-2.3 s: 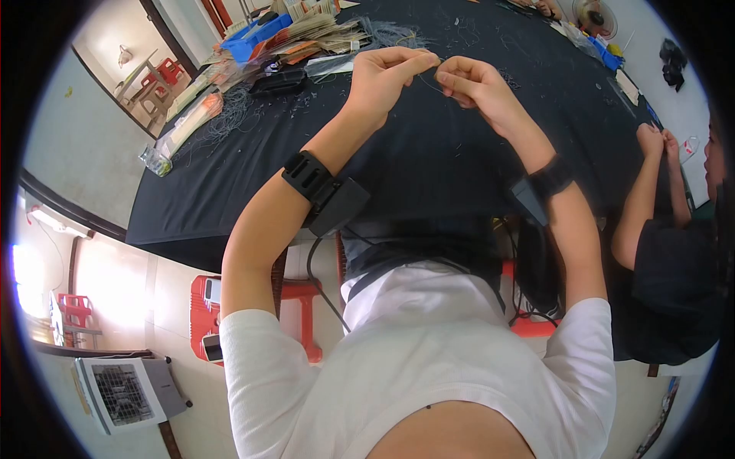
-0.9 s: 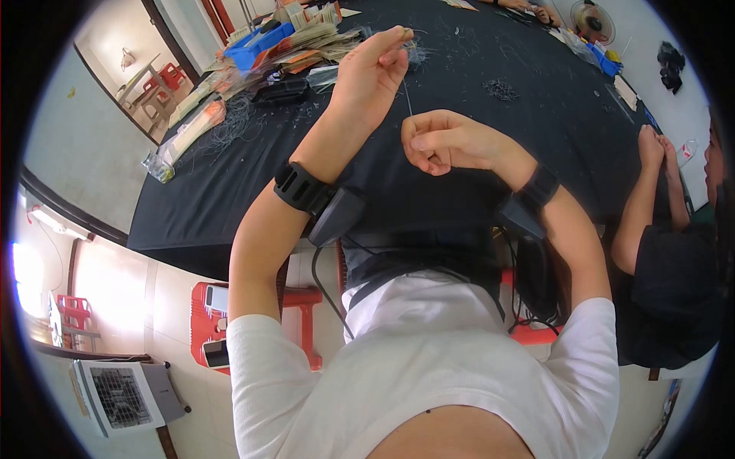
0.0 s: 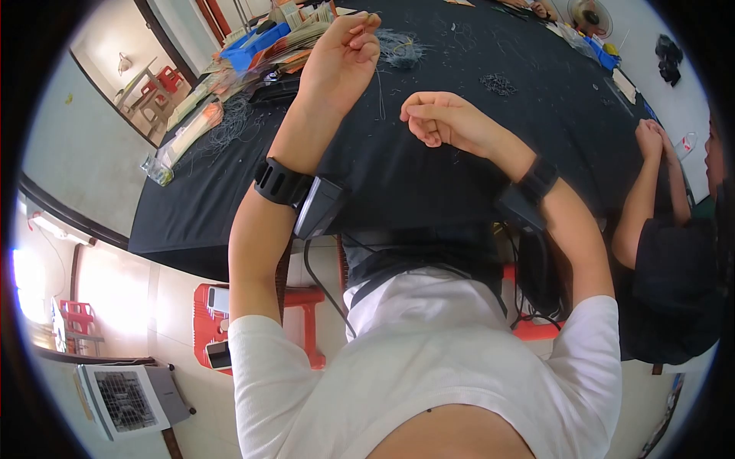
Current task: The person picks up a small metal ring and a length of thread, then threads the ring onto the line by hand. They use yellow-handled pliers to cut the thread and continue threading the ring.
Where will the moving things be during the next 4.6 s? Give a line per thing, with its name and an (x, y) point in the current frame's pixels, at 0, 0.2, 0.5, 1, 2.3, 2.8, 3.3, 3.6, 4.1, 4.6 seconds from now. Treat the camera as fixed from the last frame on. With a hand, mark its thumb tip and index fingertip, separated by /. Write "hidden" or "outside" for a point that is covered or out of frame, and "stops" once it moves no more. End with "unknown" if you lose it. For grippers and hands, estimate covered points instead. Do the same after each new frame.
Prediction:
thin grey thread: (380, 92) (383, 91) (381, 93) (423, 47) (431, 67) (438, 72) (433, 65) (436, 72) (433, 69) (430, 63)
small metal ring: hidden hidden hidden (416, 43) (432, 65) (438, 72) (433, 63) (436, 71) (433, 67) (429, 62)
left hand: (362, 15)/(362, 18) (366, 16)/(366, 19) (362, 16)/(368, 15) (413, 42)/(412, 41) (426, 61)/(423, 64) (431, 70)/(431, 70) (423, 63)/(427, 61) (426, 71)/(425, 68) (427, 68)/(422, 69) (422, 62)/(424, 65)
right hand: (411, 109)/(404, 119) (405, 114)/(386, 115) (404, 123)/(395, 129) (455, 57)/(437, 79) (440, 71)/(452, 96) (445, 77)/(457, 102) (447, 70)/(435, 70) (440, 80)/(434, 81) (440, 70)/(433, 83) (456, 51)/(436, 54)

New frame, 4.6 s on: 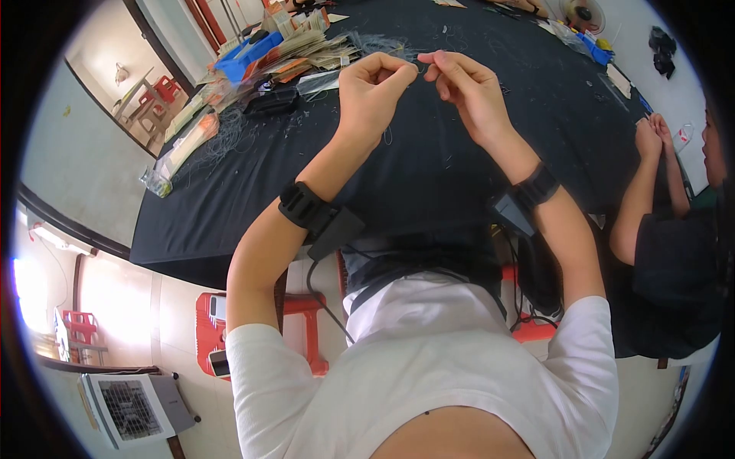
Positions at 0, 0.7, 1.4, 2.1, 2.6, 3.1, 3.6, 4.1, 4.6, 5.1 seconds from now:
thin grey thread: (418, 69) (414, 63) (419, 64) (417, 64) (418, 62) (420, 67) (422, 72) (406, 60) (418, 72) (424, 88)
small metal ring: (417, 68) (414, 61) (419, 64) (416, 63) (418, 60) (420, 67) (422, 72) (400, 59) hidden hidden
left hand: (410, 69)/(412, 71) (407, 62)/(409, 65) (412, 67)/(412, 69) (410, 63)/(408, 68) (412, 62)/(413, 64) (413, 68)/(414, 71) (415, 77)/(415, 80) (396, 60)/(395, 64) (409, 69)/(406, 73) (412, 83)/(412, 87)
right hand: (443, 56)/(424, 59) (433, 71)/(421, 66) (434, 69)/(429, 60) (429, 74)/(429, 62) (433, 66)/(425, 60) (431, 75)/(429, 67) (426, 82)/(431, 77) (437, 75)/(436, 70) (439, 72)/(440, 71) (543, 63)/(543, 61)

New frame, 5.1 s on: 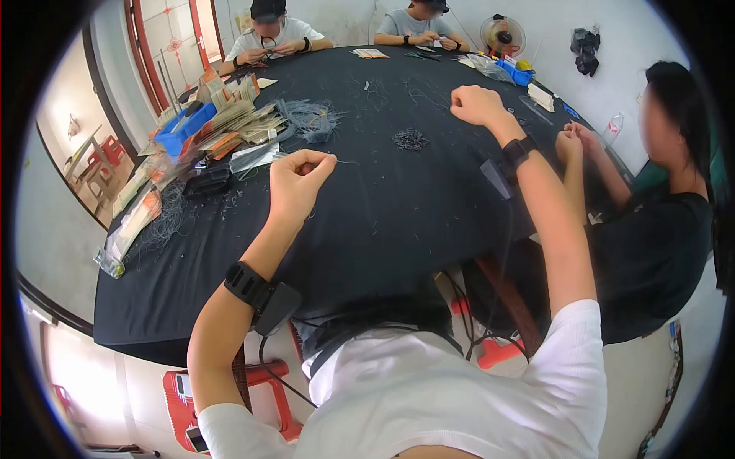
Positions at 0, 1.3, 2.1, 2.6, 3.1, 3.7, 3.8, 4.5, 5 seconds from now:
thin grey thread: (342, 162) (343, 166) (344, 167) (345, 167) (345, 167) (346, 167) (346, 167) (345, 165) (356, 171)
left hand: (331, 158)/(331, 162) (333, 165)/(333, 169) (333, 166)/(332, 170) (334, 165)/(334, 169) (333, 164)/(333, 169) (334, 164)/(334, 168) (335, 164)/(334, 168) (333, 163)/(332, 165) (345, 171)/(347, 172)
right hand: (459, 107)/(459, 105) (508, 99)/(509, 71) (502, 104)/(503, 75) (500, 101)/(503, 71) (506, 101)/(507, 76) (495, 100)/(496, 74) (496, 100)/(497, 75) (505, 100)/(509, 74) (505, 81)/(508, 79)

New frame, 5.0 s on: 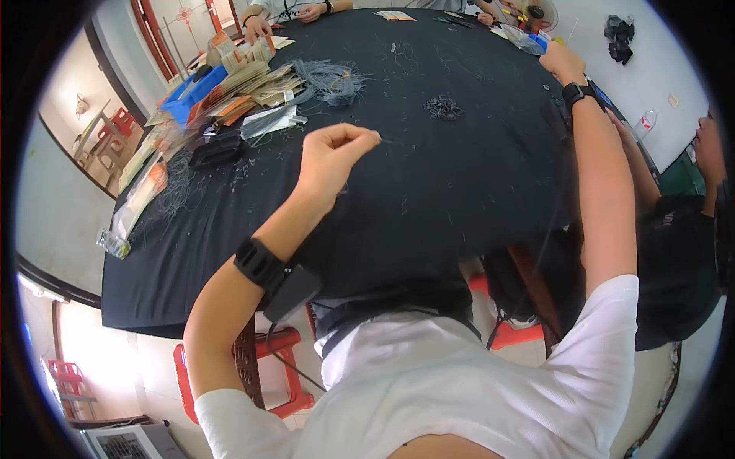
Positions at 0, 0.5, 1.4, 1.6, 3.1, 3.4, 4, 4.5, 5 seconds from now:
yellow-handled pliers: (519, 16) (519, 16) (457, 40) (465, 26) (398, 174) (393, 173) (366, 91) (351, 147) (357, 143)
thin grey thread: (386, 141) (371, 121) (362, 128) (363, 128) (343, 125) (342, 126) (288, 94) (279, 101) (276, 104)
small metal ring: hidden hidden (358, 126) (358, 125) hidden hidden hidden (276, 99) (277, 101)
left hand: (372, 141)/(375, 141) (360, 117)/(359, 120) (351, 126)/(348, 126) (351, 125)/(350, 126) (331, 125)/(330, 131) (333, 125)/(334, 127) (278, 100)/(279, 101) (267, 101)/(271, 100) (269, 103)/(273, 100)
right hand: (548, 57)/(551, 55) (513, 5)/(521, 10) (463, 52)/(471, 55) (467, 29)/(473, 38) (402, 152)/(385, 152) (397, 202)/(424, 181) (400, 74)/(378, 94) (409, 113)/(388, 152) (406, 112)/(388, 150)

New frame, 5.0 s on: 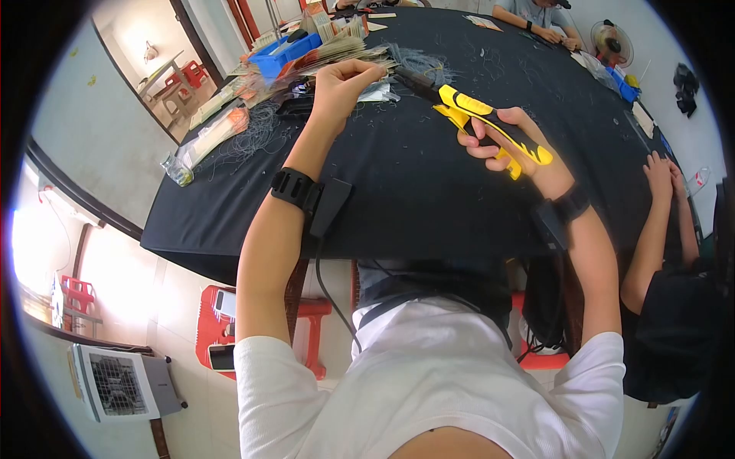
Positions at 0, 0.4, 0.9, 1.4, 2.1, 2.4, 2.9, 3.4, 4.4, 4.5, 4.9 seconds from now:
yellow-handled pliers: (471, 116) (467, 117) (470, 119) (473, 122) (504, 134) (528, 148) (552, 173) (571, 184) (569, 165) (559, 157) (504, 139)
thin grey thread: (389, 72) (389, 75) (386, 75) (389, 76) (396, 75) (415, 83) (426, 95) (433, 96) (405, 131) (405, 133) (424, 123)
small metal ring: (386, 71) (387, 71) hidden hidden hidden hidden hidden hidden hidden hidden (413, 71)
left hand: (380, 71)/(382, 70) (381, 71)/(383, 71) (376, 75)/(378, 76) (377, 72)/(380, 76) (372, 66)/(375, 68) (372, 66)/(373, 67) (365, 65)/(368, 66) (348, 61)/(353, 62) (346, 59)/(354, 62) (353, 58)/(361, 60) (396, 72)/(404, 69)
right hand: (504, 106)/(483, 136) (494, 117)/(483, 134) (496, 121)/(458, 120) (501, 122)/(463, 123) (539, 137)/(497, 133) (562, 155)/(525, 154) (588, 185)/(555, 185) (602, 197)/(577, 198) (586, 180)/(574, 184) (565, 172)/(570, 172) (513, 159)/(517, 149)

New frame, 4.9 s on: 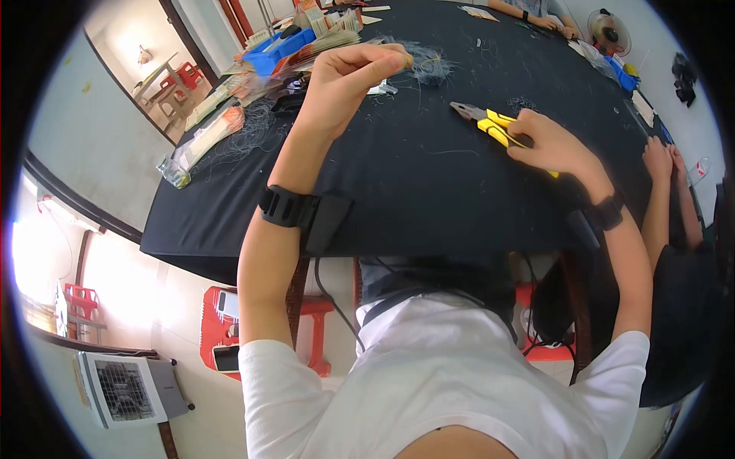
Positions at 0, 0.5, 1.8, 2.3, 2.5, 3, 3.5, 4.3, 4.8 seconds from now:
thin grey thread: (423, 115) (429, 114) (447, 109) (443, 98) (444, 98) (442, 103) (450, 121) (454, 120) (421, 75)
small metal ring: (410, 61) (419, 61) (414, 56) (407, 51) (407, 51) (407, 47) (417, 52) (440, 79) (450, 86)
left hand: (392, 63)/(400, 59) (402, 64)/(408, 57) (404, 58)/(404, 49) (397, 55)/(400, 46) (397, 54)/(399, 46) (397, 51)/(401, 44) (405, 59)/(413, 50) (427, 77)/(428, 66) (382, 63)/(384, 63)
right hand: (515, 150)/(519, 140) (464, 66)/(442, 74) (443, 74)/(423, 63) (448, 98)/(418, 61) (455, 105)/(420, 65) (445, 99)/(423, 71) (446, 61)/(420, 62) (449, 82)/(446, 77) (458, 87)/(453, 87)

